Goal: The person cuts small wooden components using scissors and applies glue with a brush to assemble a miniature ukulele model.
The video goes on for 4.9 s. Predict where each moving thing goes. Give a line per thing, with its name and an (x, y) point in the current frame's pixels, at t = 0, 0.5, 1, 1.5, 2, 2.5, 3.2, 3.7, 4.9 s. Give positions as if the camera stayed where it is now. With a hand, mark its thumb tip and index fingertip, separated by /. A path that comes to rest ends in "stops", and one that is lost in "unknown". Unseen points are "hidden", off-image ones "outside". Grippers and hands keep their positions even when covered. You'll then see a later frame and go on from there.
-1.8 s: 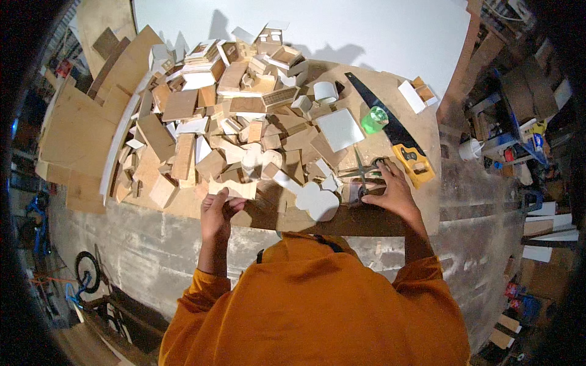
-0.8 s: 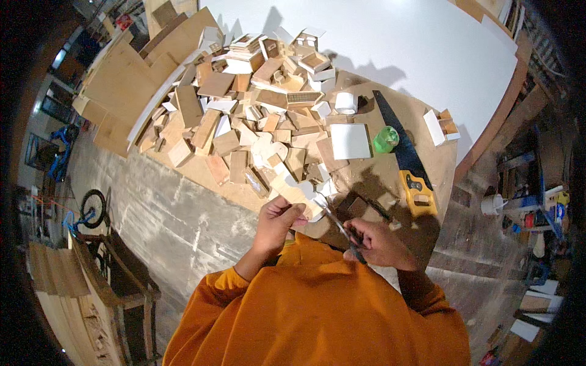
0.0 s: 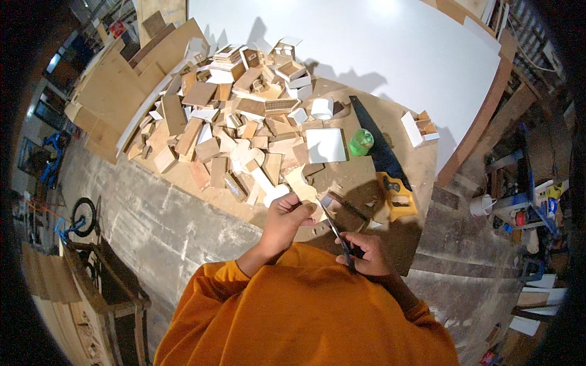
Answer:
thin wavy wooden strip: (305, 192) (324, 194) (334, 196) (345, 207) (353, 213) (355, 215) (335, 220) (332, 222) (346, 207)
black-handled scissors: (339, 236) (348, 233) (352, 232) (356, 238) (361, 243) (362, 242) (364, 229) (361, 232) (377, 199)
left hand: (311, 205)/(318, 198) (330, 209)/(338, 204) (333, 195)/(341, 189) (347, 205)/(347, 209) (355, 209)/(356, 215) (357, 212)/(358, 214) (336, 222)/(346, 217) (333, 225)/(344, 219) (339, 214)/(353, 215)
right hand: (336, 261)/(340, 241) (340, 255)/(347, 234) (342, 253)/(349, 232) (343, 253)/(359, 245) (347, 248)/(354, 230) (350, 243)/(354, 227) (361, 253)/(364, 227) (360, 258)/(361, 234) (360, 211)/(359, 201)

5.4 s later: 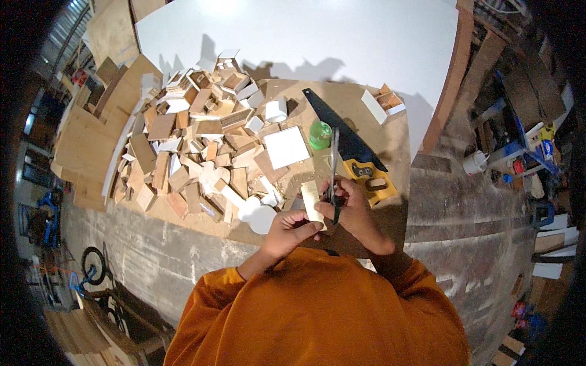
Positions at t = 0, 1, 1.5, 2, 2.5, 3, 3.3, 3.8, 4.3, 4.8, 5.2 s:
thin wavy wooden strip: (313, 205) (289, 195) (293, 198) (302, 203) (303, 204) (307, 208) (310, 211) (315, 213) (290, 218) (280, 219) (272, 217)
black-handled scissors: (332, 181) (315, 236) (311, 235) (315, 231) (317, 233) (317, 230) (316, 231) (318, 225) (323, 211) (307, 206) (307, 206)
left hand: (314, 222)/(320, 216) (298, 205)/(300, 201) (300, 207)/(302, 202) (307, 212)/(311, 208) (302, 200)/(305, 196) (306, 204)/(310, 203) (311, 209)/(314, 209) (314, 214)/(318, 209) (287, 221)/(291, 212) (271, 236)/(279, 220) (265, 235)/(268, 217)
right hand: (315, 205)/(325, 189) (324, 255)/(335, 237) (314, 254)/(329, 237) (314, 254)/(331, 236) (313, 254)/(328, 238) (311, 253)/(327, 235) (311, 250)/(323, 230) (315, 242)/(322, 225) (353, 219)/(358, 189) (358, 194)/(363, 194) (348, 191)/(349, 191)

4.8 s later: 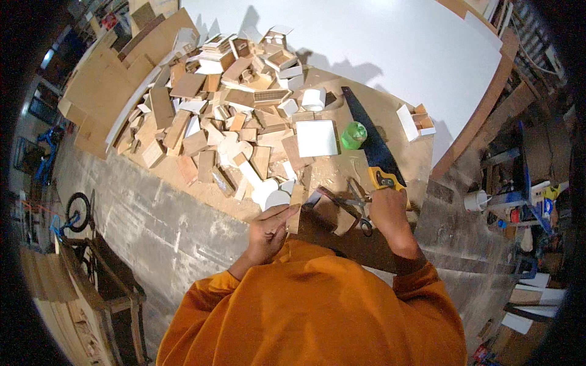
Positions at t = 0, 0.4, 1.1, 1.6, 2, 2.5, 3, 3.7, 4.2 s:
thin wavy wooden strip: (296, 209) (288, 205) (282, 200) (287, 208) (297, 202) (300, 210) (300, 205) (292, 207) (282, 223)
left hand: (281, 224)/(296, 210) (275, 222)/(283, 204) (283, 226)/(281, 200) (276, 208)/(260, 173) (292, 208)/(289, 201) (304, 218)/(303, 221) (303, 211)/(308, 218) (292, 213)/(298, 216) (278, 208)/(290, 206)
right hand: (373, 202)/(377, 203) (364, 196)/(365, 196) (298, 212)/(297, 206) (298, 210)/(298, 208) (308, 203)/(311, 200) (308, 214)/(314, 212) (314, 203)/(311, 207) (354, 164)/(355, 156) (360, 138)/(363, 134)

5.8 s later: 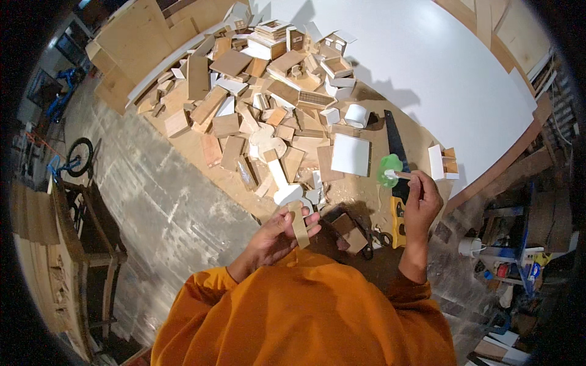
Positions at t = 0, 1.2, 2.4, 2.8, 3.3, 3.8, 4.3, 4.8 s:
thin wavy wooden strip: (299, 224) (319, 219) (298, 197) (304, 204) (301, 201) (303, 202) (315, 216) (315, 211)
wooden glue brush: (401, 175) (319, 204) (333, 224) (338, 220) (334, 228) (336, 222) (331, 212) (316, 202)
left hand: (288, 214)/(302, 205) (298, 208)/(309, 189) (272, 194)/(285, 178) (280, 198)/(293, 182) (280, 198)/(291, 181) (283, 198)/(295, 180) (295, 206)/(309, 188) (291, 204)/(300, 183)
right hand: (414, 174)/(413, 170) (340, 213)/(339, 200) (355, 240)/(348, 234) (361, 228)/(356, 219) (354, 222)/(347, 228) (353, 213)/(347, 219) (353, 202)/(349, 208) (337, 213)/(340, 205)

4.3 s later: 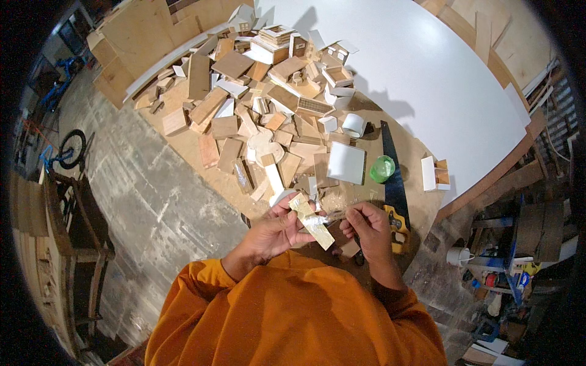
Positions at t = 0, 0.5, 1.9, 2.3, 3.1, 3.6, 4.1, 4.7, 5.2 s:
thin wavy wooden strip: (311, 221) (311, 216) (288, 214) (296, 218) (299, 214) (300, 206) (311, 215) (306, 206) (300, 206)
wooden glue brush: (327, 219) (314, 208) (385, 156) (379, 168) (359, 204) (337, 224) (321, 208) (319, 217) (335, 215)
left hand: (293, 212)/(306, 194) (288, 209)/(298, 189) (265, 207)/(280, 194) (274, 210)/(289, 197) (278, 206)/(290, 193) (278, 199)/(293, 187) (291, 208)/(301, 190) (285, 207)/(291, 184) (278, 203)/(287, 184)
right hand: (349, 210)/(344, 215) (333, 220)/(336, 212) (387, 159)/(390, 159) (384, 165)/(387, 164) (379, 200)/(381, 196) (351, 229)/(355, 223) (338, 220)/(343, 212) (330, 230)/(335, 221) (350, 224)/(348, 221)

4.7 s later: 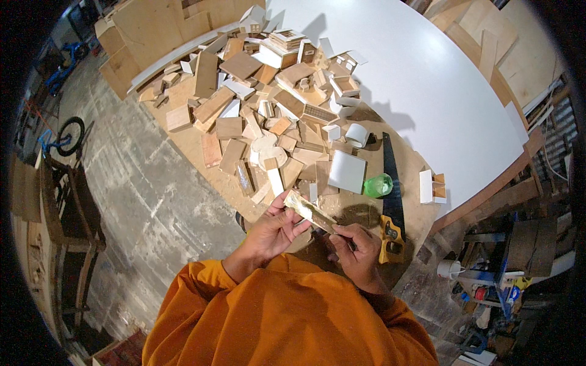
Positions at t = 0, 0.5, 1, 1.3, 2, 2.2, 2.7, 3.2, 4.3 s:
thin wavy wooden strip: (309, 212) (304, 211) (294, 205) (288, 209) (284, 208) (286, 204) (284, 207) (296, 228) (284, 184)
wooden glue brush: (321, 223) (337, 222) (338, 224) (397, 196) (394, 188) (347, 217) (392, 193) (383, 184) (383, 184)
left hand: (289, 211)/(295, 189) (282, 207)/(292, 189) (269, 199)/(283, 187) (265, 200)/(278, 188) (263, 203)/(277, 191) (263, 198)/(275, 186) (262, 199)/(275, 189) (275, 218)/(289, 215) (281, 243)/(281, 236)
right hand: (331, 237)/(336, 228) (351, 232)/(349, 229) (351, 234)/(356, 231) (403, 206)/(408, 202) (397, 196)/(401, 193) (367, 224)/(371, 219) (401, 204)/(403, 199) (342, 228)/(346, 213) (284, 168)/(287, 167)

